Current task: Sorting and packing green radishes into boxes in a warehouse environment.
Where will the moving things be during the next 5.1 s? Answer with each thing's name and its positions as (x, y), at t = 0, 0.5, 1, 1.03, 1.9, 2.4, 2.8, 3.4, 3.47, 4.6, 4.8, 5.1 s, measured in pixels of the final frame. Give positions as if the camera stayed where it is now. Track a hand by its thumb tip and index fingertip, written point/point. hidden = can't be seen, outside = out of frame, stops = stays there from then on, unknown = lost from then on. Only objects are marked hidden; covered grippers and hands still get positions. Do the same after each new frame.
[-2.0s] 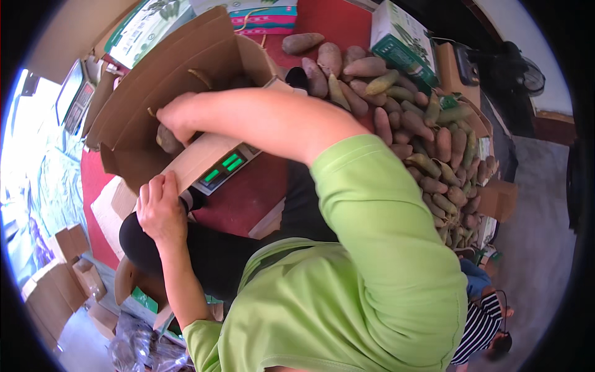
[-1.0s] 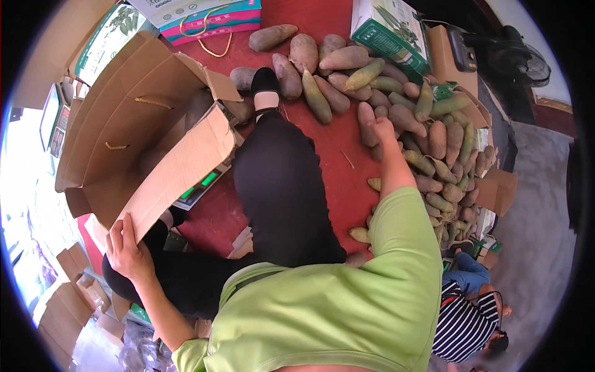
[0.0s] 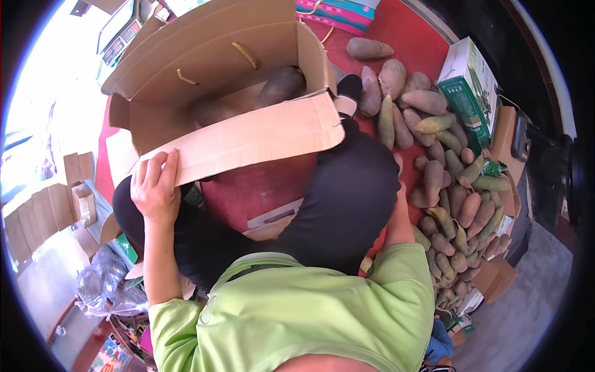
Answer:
green and white cardboard radish box: (223, 98) (211, 101) (208, 106) (207, 107) (223, 94) (227, 102) (217, 104) (205, 105) (205, 108) (187, 122) (187, 122) (199, 121)
long reddish-brown radish: (398, 165) (413, 108) (232, 60) (231, 66) (246, 96) stops
thick brown radish: hidden hidden hidden hidden (392, 189) (410, 182) (412, 169) (415, 140) (422, 129) (198, 100) (208, 123) (208, 123)
left hand: (167, 171)/(173, 150) (175, 168)/(175, 155) (174, 167)/(178, 157) (174, 167)/(178, 157) (166, 166)/(173, 147) (163, 170)/(173, 148) (162, 171)/(163, 148) (177, 178)/(166, 166) (175, 177)/(164, 166) (170, 167)/(166, 164) (169, 168)/(166, 162) (170, 166)/(159, 153)
right hand: (382, 179)/(397, 177) (404, 138)/(418, 115) (275, 82)/(264, 38) (269, 87)/(260, 45) (408, 130)/(417, 116) (394, 189)/(411, 176) (388, 184)/(400, 170) (401, 150)/(419, 135) (407, 139)/(427, 120) (201, 118)/(194, 81) (201, 96)/(199, 68) (367, 51)/(364, 29)

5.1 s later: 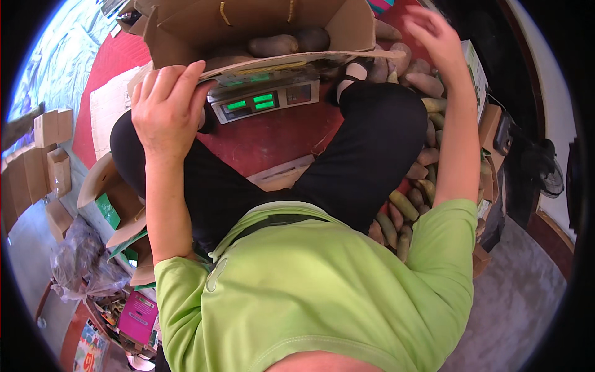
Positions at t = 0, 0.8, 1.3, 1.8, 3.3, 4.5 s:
green and white cardboard radish box: (260, 39) (276, 30) (277, 36) (275, 36) (265, 36) (263, 43)
long green radish: (434, 104) (434, 104) (434, 107) (430, 107) (384, 3) (250, 35)
left hand: (207, 83)/(202, 63) (188, 76)/(180, 49) (203, 80)/(185, 49) (203, 79)/(184, 48) (209, 74)/(210, 46) (205, 74)/(200, 45)
right hand: (410, 27)/(408, 11) (398, 142)/(403, 141) (424, 104)/(439, 113) (423, 106)/(426, 114) (404, 28)/outside (394, 102)/(393, 94)

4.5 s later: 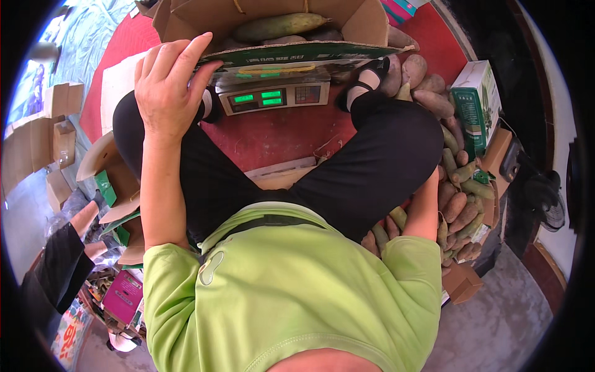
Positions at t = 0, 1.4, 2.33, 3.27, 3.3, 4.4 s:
green and white cardboard radish box: (274, 37) (281, 26) (280, 21) (268, 31) (268, 31) (276, 32)
large pinkish-brown radish: (433, 103) (429, 107) (471, 58) (263, 40) stops
left hand: (214, 62)/(210, 33) (202, 74)/(186, 49) (220, 68)/(216, 42) (215, 65)/(210, 38) (214, 64)/(208, 37) (206, 63)/(188, 38)
right hand: (407, 115)/(407, 107) (439, 114)/(440, 98) (463, 67)/(481, 48) outside outside (401, 20)/(395, 21)

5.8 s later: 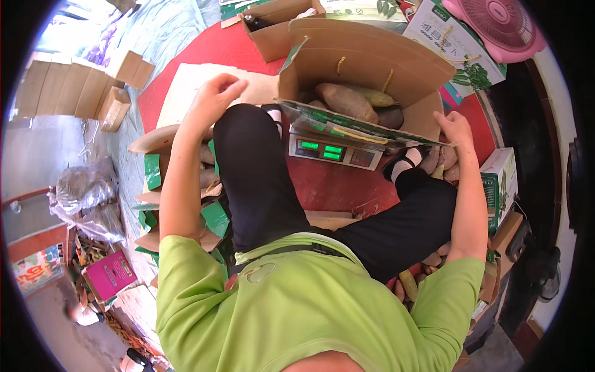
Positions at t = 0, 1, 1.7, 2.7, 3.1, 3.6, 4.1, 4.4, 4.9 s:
green and white cardboard radish box: (361, 93) (348, 95) (206, 102) (178, 124) (183, 106) stops
left hand: (240, 80)/(237, 84) (260, 77)/(254, 70) (138, 100)/(133, 102) (135, 105)/(135, 97) (244, 90)/(250, 82) (283, 91)/(285, 86) (278, 84)/(278, 81) (271, 83)/(273, 79) (280, 78)/(279, 75)
right hand: (435, 114)/(446, 125) (424, 95)/(429, 104) (260, 70)/(268, 72) (374, 97)/(375, 96) (458, 140)/(458, 141) (436, 202)/(435, 204) (467, 194)/(471, 195) (481, 192)/(493, 195) (486, 186)/(495, 190)

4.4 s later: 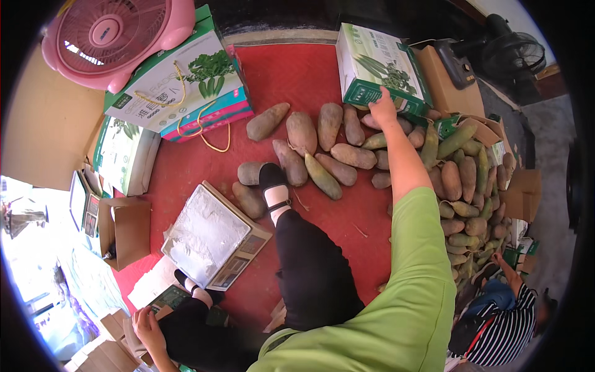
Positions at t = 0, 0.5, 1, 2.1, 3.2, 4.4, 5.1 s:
green and white cardboard radish box: (383, 71) (382, 72) (373, 72) (360, 76) (343, 141) (322, 124) (171, 269)
left hand: (150, 315)/(148, 311) (148, 309)/(146, 305) (149, 308)/(147, 302) (147, 316)/(145, 311) (150, 325)/(147, 320) (154, 330)/(152, 326) outside
right hand: (370, 103)/(382, 86) (365, 94)/(378, 81) (303, 101)/(303, 84) (390, 130)/(388, 128) (393, 188)/(390, 189) (380, 137)/(382, 116) (194, 268)/(188, 270)

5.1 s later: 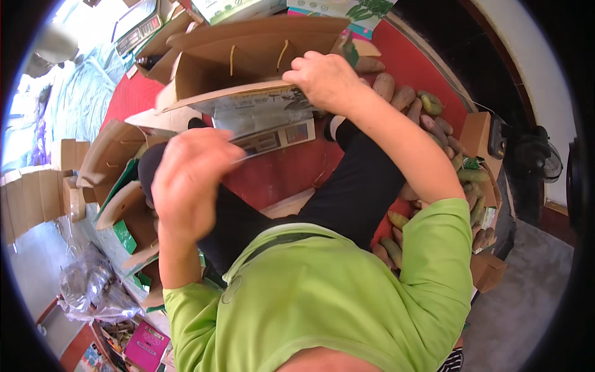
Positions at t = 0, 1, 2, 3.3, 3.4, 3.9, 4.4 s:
green and white cardboard radish box: (256, 79) (248, 99) (270, 78) (267, 83) (265, 84) (263, 83) (257, 81)
tapered green radish: (379, 125) (379, 125) (379, 125) (376, 123) (374, 125) (371, 118) (403, 115)
left hand: (224, 166)/(232, 154) (359, 347)/(373, 329) (203, 116)/(208, 96) (186, 142)/(200, 118) (185, 142)/(200, 118) (187, 144)/(201, 119) (193, 140)/(203, 119)
right hand: (305, 81)/(295, 80) (303, 86)/(294, 83) (390, 148)/(389, 143) (369, 123)/(383, 114) (369, 123)/(383, 115) (367, 130)/(380, 121) (399, 116)/(412, 109)

